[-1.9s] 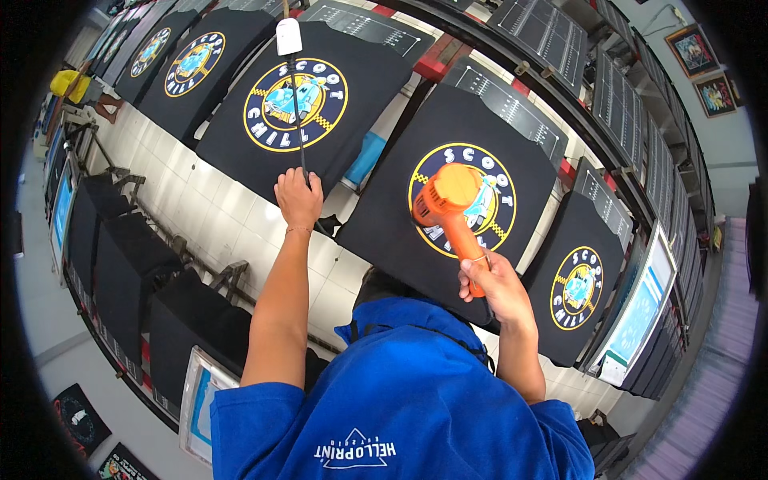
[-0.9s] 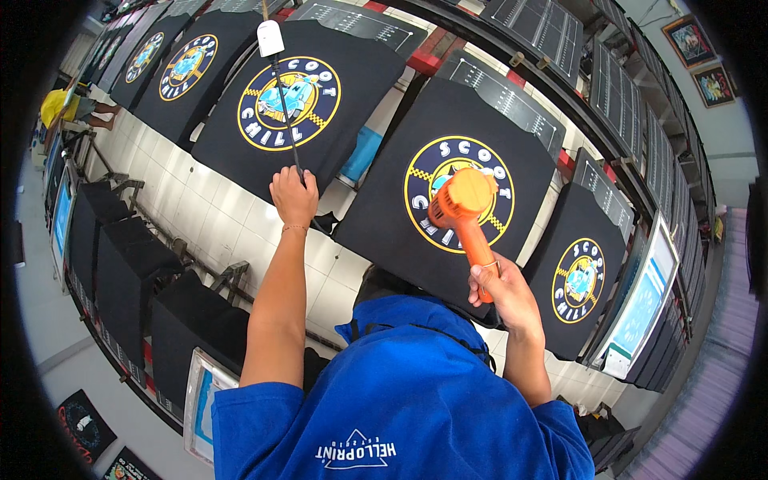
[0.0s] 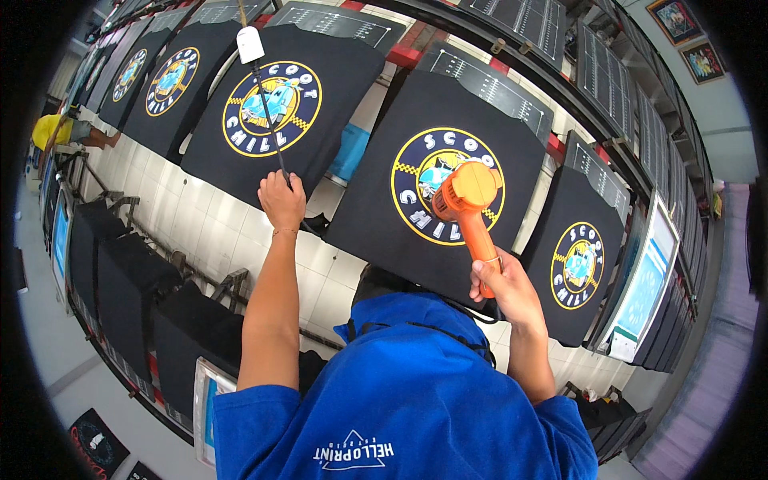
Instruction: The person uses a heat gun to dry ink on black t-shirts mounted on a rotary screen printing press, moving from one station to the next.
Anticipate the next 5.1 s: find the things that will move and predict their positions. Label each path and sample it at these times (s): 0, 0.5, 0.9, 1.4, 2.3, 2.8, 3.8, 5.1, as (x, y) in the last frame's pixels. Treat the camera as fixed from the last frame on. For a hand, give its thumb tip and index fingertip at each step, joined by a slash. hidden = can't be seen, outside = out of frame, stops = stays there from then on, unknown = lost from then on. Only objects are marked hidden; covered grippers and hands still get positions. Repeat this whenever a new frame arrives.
orange heat gun: (468, 203) (471, 218) (480, 217) (488, 226) (506, 231) (514, 236) (483, 238) (461, 187)
right hand: (474, 262)/(470, 260) (482, 277)/(478, 276) (489, 278)/(484, 275) (499, 283)/(495, 285) (514, 285)/(511, 289) (521, 289)/(517, 292) (491, 296)/(486, 296) (458, 244)/(452, 248)

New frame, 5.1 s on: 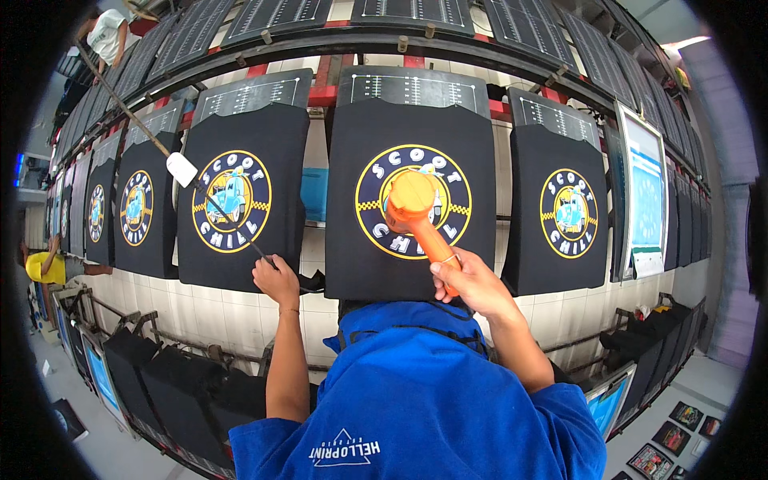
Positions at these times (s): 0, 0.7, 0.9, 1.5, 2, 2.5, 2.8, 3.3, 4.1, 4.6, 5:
orange heat gun: (414, 211) (469, 206) (433, 212) (494, 217) (496, 203) (482, 186) (481, 179) (500, 188) (493, 163) (485, 154) (481, 147)
right hand: (431, 264)/(430, 267) (468, 259)/(465, 263) (439, 267)/(436, 270) (498, 265)/(493, 270) (497, 250)/(491, 253) (504, 229)/(506, 244) (505, 217)/(505, 229) (515, 233)/(509, 237) (504, 207)/(499, 213) (501, 196)/(496, 204) (493, 190)/(487, 197)

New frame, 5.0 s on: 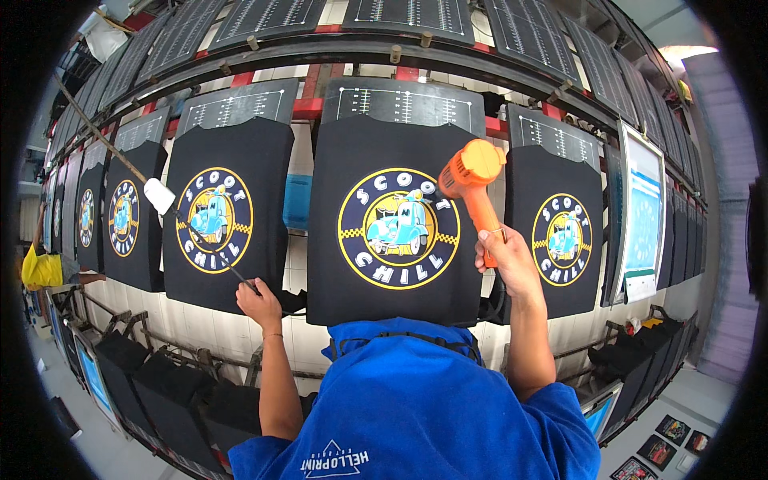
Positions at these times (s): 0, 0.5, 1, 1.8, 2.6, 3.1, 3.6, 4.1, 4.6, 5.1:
orange heat gun: (473, 179) (467, 168) (448, 166) (395, 186) (407, 184) (456, 207) (445, 250) (408, 255) (376, 223) (349, 255)
power cord with white socket: (160, 197) (161, 195) (161, 196) (162, 196) (165, 191) (162, 192) (164, 188) stops
right hand: (482, 229)/(475, 233) (474, 218)/(470, 222) (465, 214)/(461, 220) (421, 234)/(425, 243) (425, 239)/(424, 242) (468, 260)/(465, 264) (454, 305)/(452, 308) (421, 311)/(421, 312) (387, 280)/(388, 282) (371, 309)/(373, 308)

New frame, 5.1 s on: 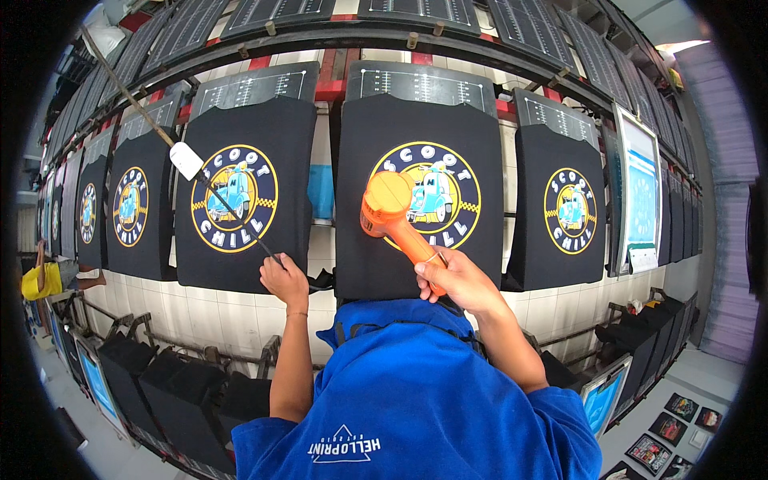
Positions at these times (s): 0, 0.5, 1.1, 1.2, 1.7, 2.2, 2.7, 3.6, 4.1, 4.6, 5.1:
orange heat gun: (391, 214) (427, 231) (511, 202) (507, 191) (489, 137) (442, 118) (473, 136) (633, 191) (624, 171) (623, 174) (616, 172)
power cord with white socket: (186, 161) (186, 160) (183, 164) (184, 163) (183, 170) (183, 170) (179, 163) (262, 198) (359, 182) (335, 135) (284, 174)
left hand: (283, 255)/(282, 259) (283, 253)/(280, 257) (282, 254)/(279, 257) (282, 254)/(279, 258) (281, 256)/(277, 261) (279, 254)/(276, 260) (273, 248)/(269, 255) (431, 291)/(427, 289) (478, 275)/(482, 275) (453, 260)/(456, 260) (426, 277)/(426, 279)
right hand: (416, 264)/(414, 266) (443, 286)/(441, 286) (511, 249)/(505, 253) (512, 237)/(507, 242) (490, 178)/(485, 187) (442, 167)/(437, 172) (472, 185)/(463, 184) (637, 223)/(629, 207) (627, 198)/(620, 189) (622, 200)/(617, 193) (615, 201)/(610, 193)

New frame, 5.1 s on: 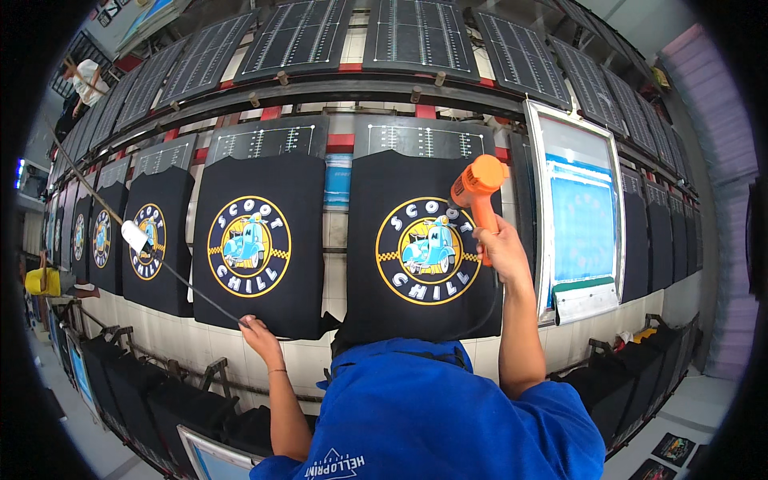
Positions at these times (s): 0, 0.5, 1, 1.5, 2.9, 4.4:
orange heat gun: (479, 191) (465, 183) (470, 190) (461, 205) (444, 188) (427, 186)
right hand: (476, 232)/(472, 222) (466, 225)/(462, 217) (474, 227)/(471, 218) (469, 245)/(465, 232) (447, 231)/(445, 217) (431, 232)/(430, 214)

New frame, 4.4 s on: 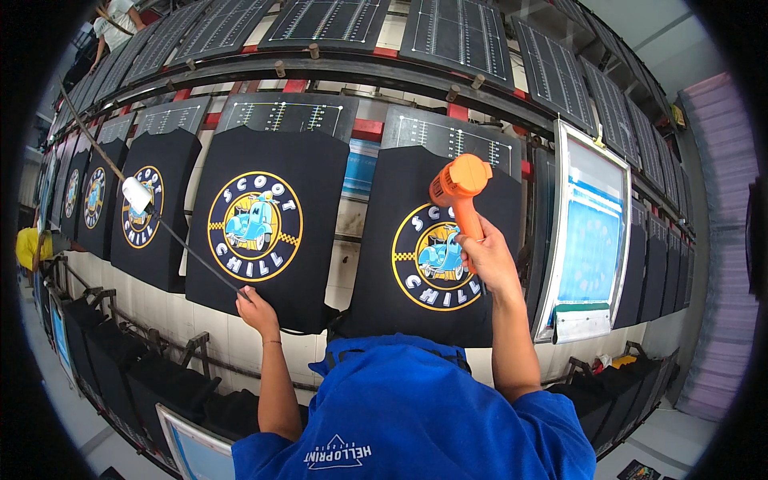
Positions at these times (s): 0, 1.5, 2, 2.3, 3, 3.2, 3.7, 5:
orange heat gun: (461, 192) (485, 217) (471, 229) (463, 219) (463, 204) (452, 207) (442, 218) (468, 230)
power cord with white socket: (137, 196) (136, 194) (134, 187) (137, 172) (153, 175) stops
right hand: (459, 240)/(458, 221) (488, 258)/(483, 251) (477, 275)/(471, 266) (465, 267)/(460, 255) (458, 254)/(455, 241) (454, 257)/(450, 249) (447, 269)/(442, 260) (473, 278)/(468, 270)

